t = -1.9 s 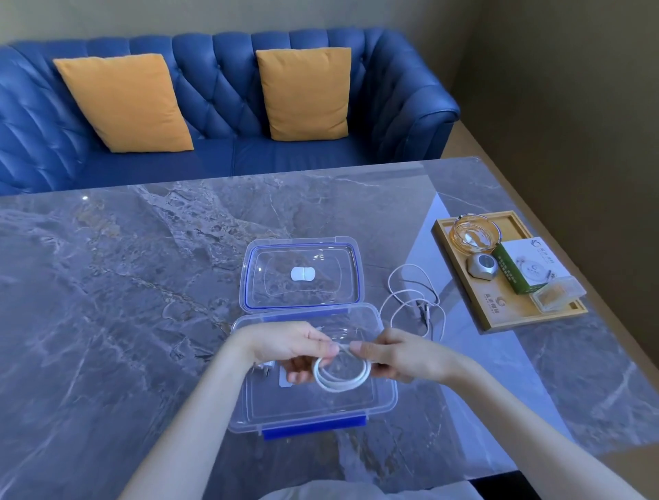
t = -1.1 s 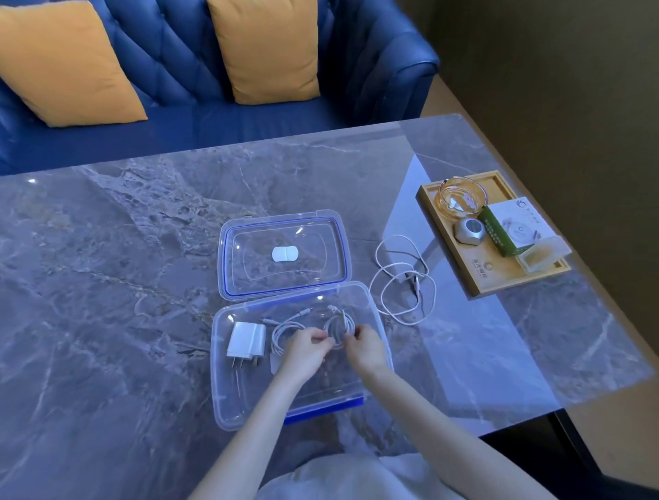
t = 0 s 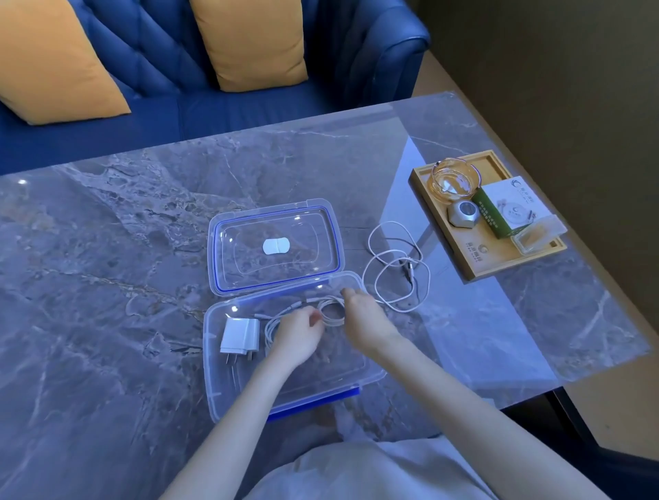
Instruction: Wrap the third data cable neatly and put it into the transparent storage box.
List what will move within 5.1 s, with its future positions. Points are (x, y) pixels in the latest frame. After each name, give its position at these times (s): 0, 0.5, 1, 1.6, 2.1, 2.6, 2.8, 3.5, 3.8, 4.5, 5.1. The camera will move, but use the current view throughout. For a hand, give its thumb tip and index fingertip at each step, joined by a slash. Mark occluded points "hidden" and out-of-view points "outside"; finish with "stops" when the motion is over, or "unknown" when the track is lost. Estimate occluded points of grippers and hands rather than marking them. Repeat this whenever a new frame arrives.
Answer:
white data cable: (397, 268) (397, 268) (398, 267) (417, 252) (410, 267) (399, 272) (396, 278) (409, 341) (343, 258) (364, 281) (401, 286)
left hand: (318, 319)/(323, 316) (381, 304)/(385, 284) (392, 294)/(395, 290) (423, 241)/(436, 242) (397, 199)/(430, 210) (354, 178)/(373, 237) (394, 218)/(405, 282) (346, 243)/(395, 266) (330, 228)/(373, 230) (377, 247)/(412, 290) (361, 259)/(379, 300)
right hand: (358, 312)/(347, 293) (425, 313)/(423, 289) (429, 289)/(429, 280) (436, 254)/(427, 248) (403, 276)/(391, 269) (384, 278)/(376, 303) (377, 279)/(377, 286) (375, 234)/(377, 259) (359, 277)/(363, 278) (369, 307)/(405, 294) (400, 274)/(398, 288)

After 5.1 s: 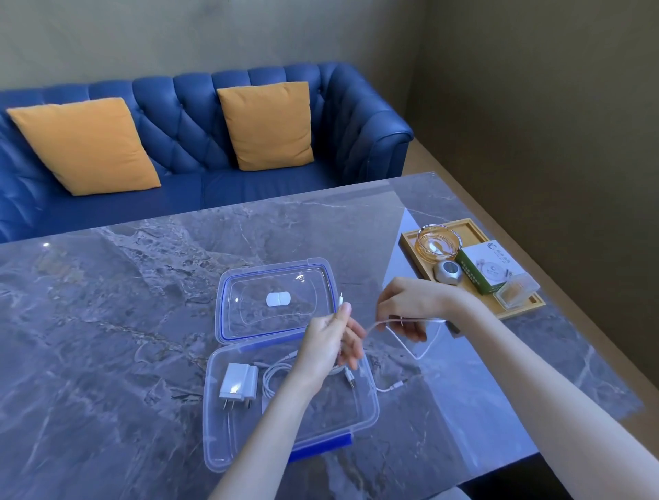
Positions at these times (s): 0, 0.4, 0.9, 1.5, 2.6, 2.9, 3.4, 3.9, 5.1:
white data cable: (383, 328) (385, 352) (372, 359) (332, 302) (332, 305) (356, 340) (319, 315) (330, 310) (303, 305)
left hand: (348, 303)/(363, 339) (371, 304)/(404, 337) (326, 301)/(348, 309) (322, 262)/(363, 277) (312, 266)/(351, 269) (372, 311)/(402, 350) (307, 292)/(332, 295) (329, 276)/(370, 303) (313, 299)/(320, 312)
right hand: (383, 317)/(381, 330) (360, 309)/(351, 310) (347, 310)/(325, 302) (342, 325)/(380, 330) (336, 335)/(342, 355) (365, 324)/(374, 335) (332, 296)/(347, 319) (331, 348)/(374, 335) (337, 310)/(324, 293)

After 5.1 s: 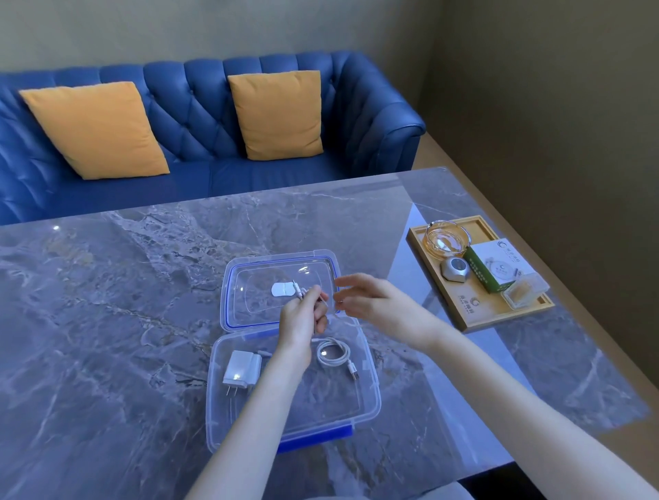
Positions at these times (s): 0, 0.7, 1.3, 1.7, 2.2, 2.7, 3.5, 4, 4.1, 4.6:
white data cable: (309, 296) (336, 332) (345, 319) (340, 323) (330, 314) (319, 313) (349, 314) (347, 318) (340, 318) (323, 314)
left hand: (319, 290)/(326, 303) (341, 300)/(343, 328) (342, 322)/(359, 320) (326, 312)/(335, 338) (307, 319)/(323, 328) (300, 311)/(315, 322) (335, 315)/(345, 303) (327, 314)/(345, 321) (320, 315)/(339, 321) (305, 309)/(320, 317)
right hand: (343, 302)/(331, 284) (344, 313)/(334, 323) (359, 302)/(347, 303) (351, 304)/(342, 278) (364, 289)/(357, 288) (362, 292)/(358, 298) (349, 310)/(336, 308) (383, 284)/(382, 270) (396, 278)/(404, 271) (370, 300)/(367, 307)

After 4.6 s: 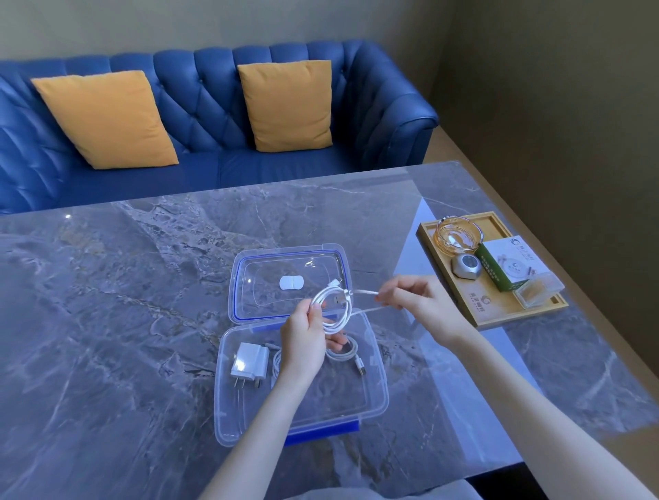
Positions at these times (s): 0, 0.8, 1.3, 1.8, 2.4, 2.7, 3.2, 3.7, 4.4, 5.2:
white data cable: (333, 309) (359, 325) (377, 343) (382, 346) (349, 303) (353, 302) (356, 302) (361, 306) (361, 327) (338, 303)
left hand: (314, 303)/(329, 312) (342, 315)/(356, 318) (360, 326)/(373, 337) (368, 326)/(378, 338) (344, 300)/(355, 302) (347, 306)/(359, 300) (351, 309)/(362, 299) (353, 308)/(365, 305) (349, 308)/(356, 324) (319, 292)/(329, 306)
right hand: (382, 297)/(378, 303) (363, 322)/(354, 298) (369, 288)/(350, 303) (341, 303)/(333, 294) (346, 314)/(344, 308) (358, 293)/(347, 290) (352, 296)/(354, 285) (354, 300)/(353, 316) (351, 322)/(352, 329) (374, 313)/(370, 319)

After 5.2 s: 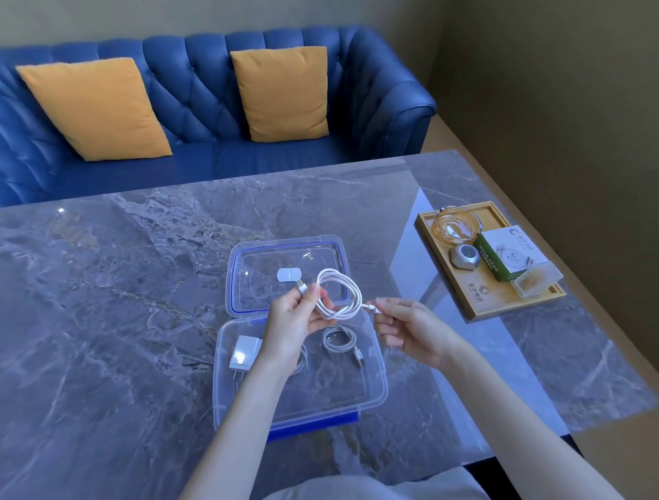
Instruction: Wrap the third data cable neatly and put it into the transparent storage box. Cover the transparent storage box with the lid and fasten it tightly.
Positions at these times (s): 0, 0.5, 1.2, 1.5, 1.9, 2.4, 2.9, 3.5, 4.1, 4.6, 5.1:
white data cable: (337, 295) (318, 351) (317, 389) stops
clear box lid with blue seal: (288, 275) (288, 275) (288, 275) (288, 275) (288, 275) (288, 275) (288, 275) (287, 264) (291, 293) (301, 356) (299, 359)
left hand: (316, 285)/(328, 298) (307, 334)/(318, 341) (306, 385)/(301, 396) (309, 388)/(300, 396) (300, 378)/(290, 384) (261, 283)/(260, 282) (234, 289)/(228, 268) (224, 285)/(220, 277) (199, 300)/(197, 292) (200, 400)/(214, 361) (225, 390)/(215, 365)
right hand: (372, 304)/(368, 310) (341, 337)/(336, 352) (325, 384)/(329, 379) (330, 383)/(330, 377) (339, 375)/(342, 366) (340, 283)/(338, 273) (349, 287)/(357, 273) (356, 267)/(355, 272) (386, 259)/(369, 264) (370, 338)/(371, 319) (365, 344)/(369, 321)

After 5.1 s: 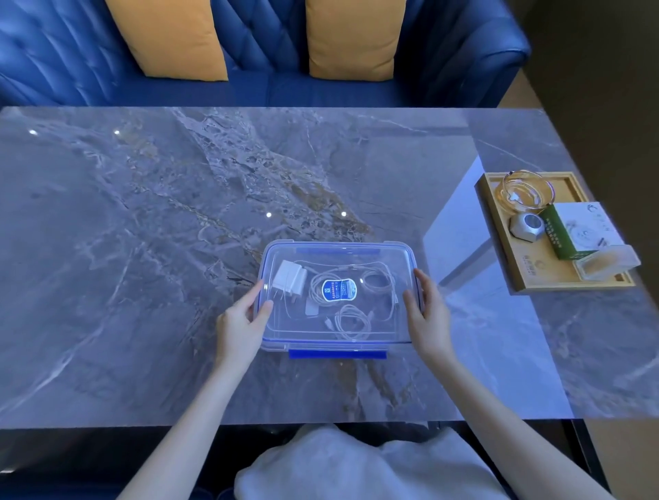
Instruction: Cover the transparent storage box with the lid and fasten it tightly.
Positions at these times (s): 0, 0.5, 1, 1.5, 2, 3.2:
left hand: (268, 303)/(260, 280) (274, 275)/(261, 282) (313, 243)/(299, 250) (306, 244)/(303, 241) (304, 265)/(313, 257) (329, 353)/(333, 289)
right hand: (408, 290)/(415, 269) (405, 272)/(412, 263) (372, 259)/(372, 247) (375, 258)/(376, 242) (374, 260)/(376, 240) (360, 354)/(347, 312)

